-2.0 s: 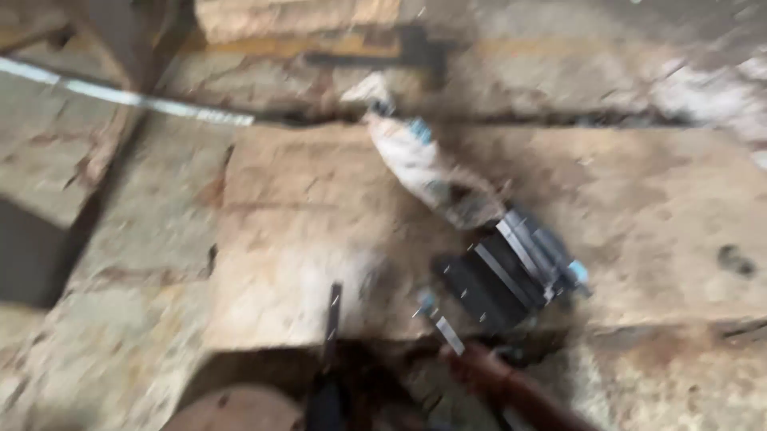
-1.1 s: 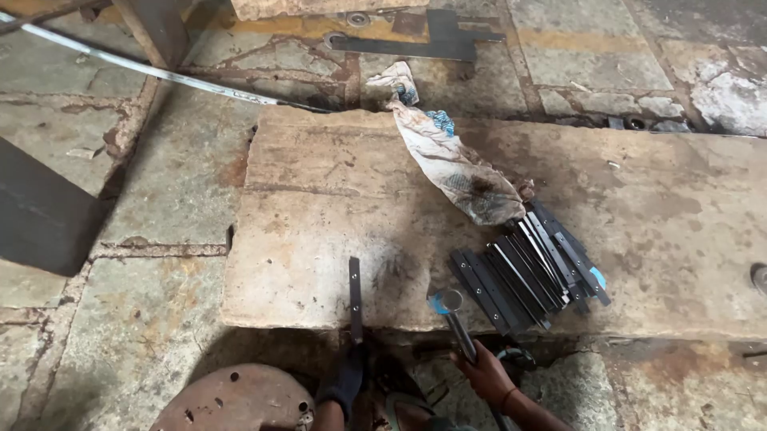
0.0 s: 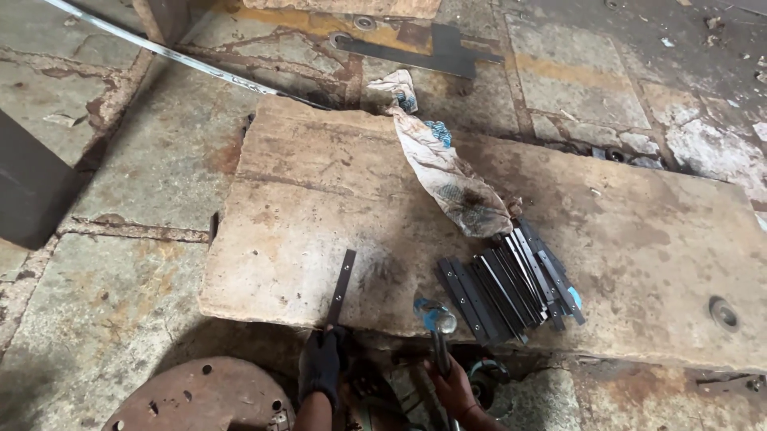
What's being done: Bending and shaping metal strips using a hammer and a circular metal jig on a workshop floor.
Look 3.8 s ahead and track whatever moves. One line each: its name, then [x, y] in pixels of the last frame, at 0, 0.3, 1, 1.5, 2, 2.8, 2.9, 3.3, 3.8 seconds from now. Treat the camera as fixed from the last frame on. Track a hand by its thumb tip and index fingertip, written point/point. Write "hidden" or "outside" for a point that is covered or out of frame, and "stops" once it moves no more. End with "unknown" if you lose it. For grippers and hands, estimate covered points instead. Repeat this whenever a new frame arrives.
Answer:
blue-headed hammer with steel handle: [440, 347] [440, 349] [437, 345] [448, 356] [400, 318] [378, 296] [375, 302] [375, 314] [369, 310]
right hand: [427, 363]/[433, 366] [427, 366]/[432, 366] [425, 361]/[428, 361] [446, 387]/[449, 393] [404, 344]/[401, 348] [378, 313]/[390, 326] [377, 315]/[391, 328] [378, 332]/[388, 342] [371, 328]/[380, 337]

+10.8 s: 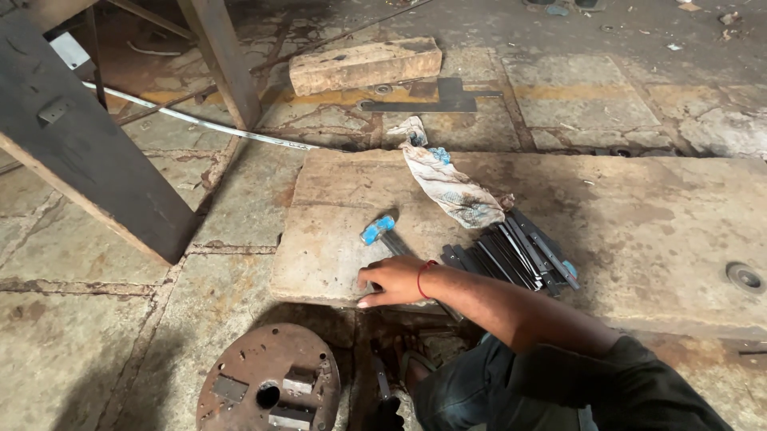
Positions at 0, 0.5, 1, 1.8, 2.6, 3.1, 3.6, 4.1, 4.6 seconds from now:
dark metal strip with three holes: hidden hidden [382, 376] [357, 265] [380, 219] [350, 252] [320, 284] [291, 317] [298, 328]
long steel straightedge bar: hidden hidden hidden hidden hidden outside outside [223, 343] [287, 336]
right hand: [363, 308]/[365, 288] [369, 302]/[373, 284] [368, 302]/[371, 285] [369, 244]/[360, 245] [389, 220]/[360, 209] [352, 229]/[343, 222] unknown

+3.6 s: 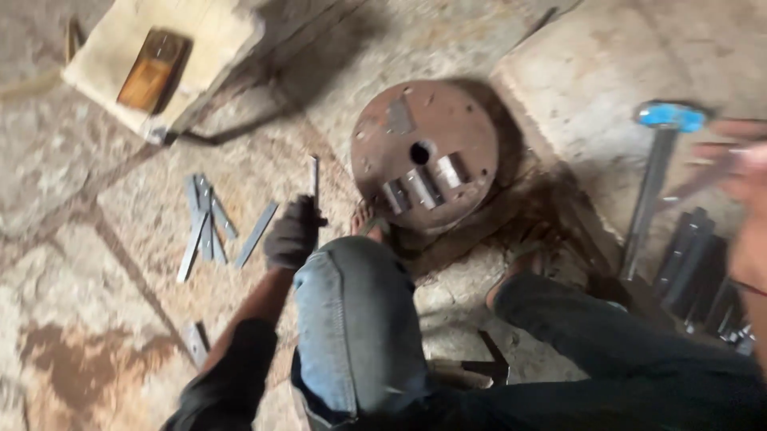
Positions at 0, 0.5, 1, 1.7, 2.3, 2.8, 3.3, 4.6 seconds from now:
dark metal strip with three holes: [749, 160] [652, 154] [618, 167] [635, 172] [625, 192] [617, 193] [614, 197] [613, 213]
long steel straightedge bar: [315, 204] [613, 114] [630, 171] [636, 176] [618, 204] [619, 209] [618, 210] [607, 223]
left hand: [318, 213]/[314, 206] [633, 76]/[624, 36] [641, 97]/[628, 90] [623, 169]/[608, 145] [615, 161]/[610, 152] [609, 164]/[606, 153] [606, 171]/[601, 164] [594, 179]/[595, 167]

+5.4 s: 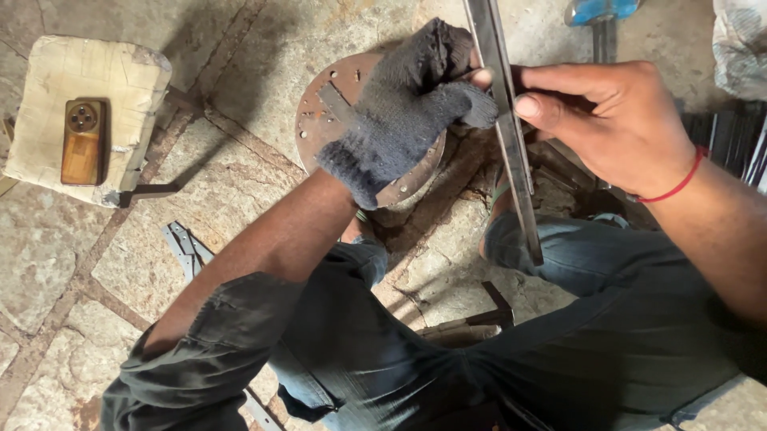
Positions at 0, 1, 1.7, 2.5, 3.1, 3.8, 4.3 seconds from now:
blue-headed hammer with steel handle: [604, 42] [604, 42] [606, 3] outside outside [571, 23] [573, 6]
dark metal strip with three holes: [515, 102] [562, 72] [533, 53] [541, 42] [542, 47] [534, 54] [529, 46]
long steel straightedge bar: [506, 114] [298, 137] [338, 146] stops
left hand: [479, 89]/[478, 73] [288, 161]/[275, 139] [404, 144]/[404, 136] [533, 65]/[538, 80] [534, 66]/[540, 80] [527, 70]/[531, 82] [518, 74]/[521, 86]
right hand: [525, 111]/[514, 81] [563, 75]/[572, 64] unknown

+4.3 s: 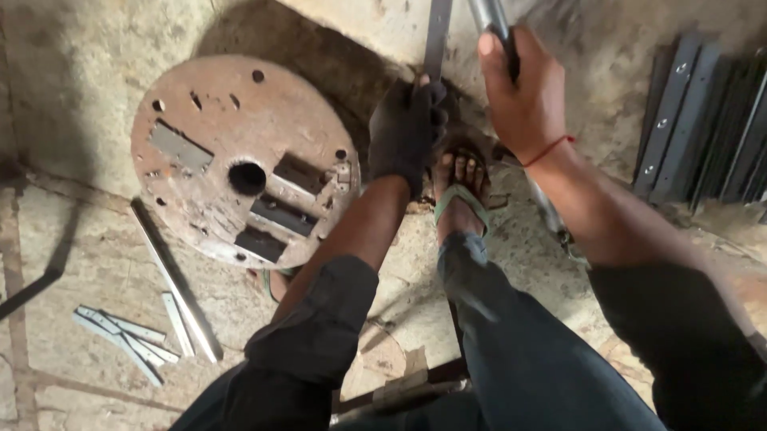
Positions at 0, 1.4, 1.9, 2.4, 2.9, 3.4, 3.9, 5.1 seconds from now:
blue-headed hammer with steel handle: [496, 30] [474, 77] [483, 58] [489, 22] [560, 12] [533, 55] stops
dark metal strip with three holes: [437, 30] [426, 51] [431, 35] [434, 40] [431, 53] [427, 65] [356, 79] [325, 164]
long steel straightedge bar: [175, 281] [175, 281] [175, 281] [175, 281] [175, 281] [175, 281] [106, 302] [208, 191]
left hand: [429, 80]/[439, 98] [419, 63]/[432, 79] [422, 72]/[435, 92] [425, 96]/[436, 115] [429, 130]/[446, 140] [427, 156]/[447, 160] [159, 228]/[151, 222] [246, 180]/[248, 167]
right hand: [483, 46]/[497, 69] [473, 102]/[482, 113] [483, 83]/[485, 101] [469, 28]/[484, 45] [541, 4]/outside [421, 96]/[442, 60] [371, 127]/[375, 113] [334, 188]/[326, 162]

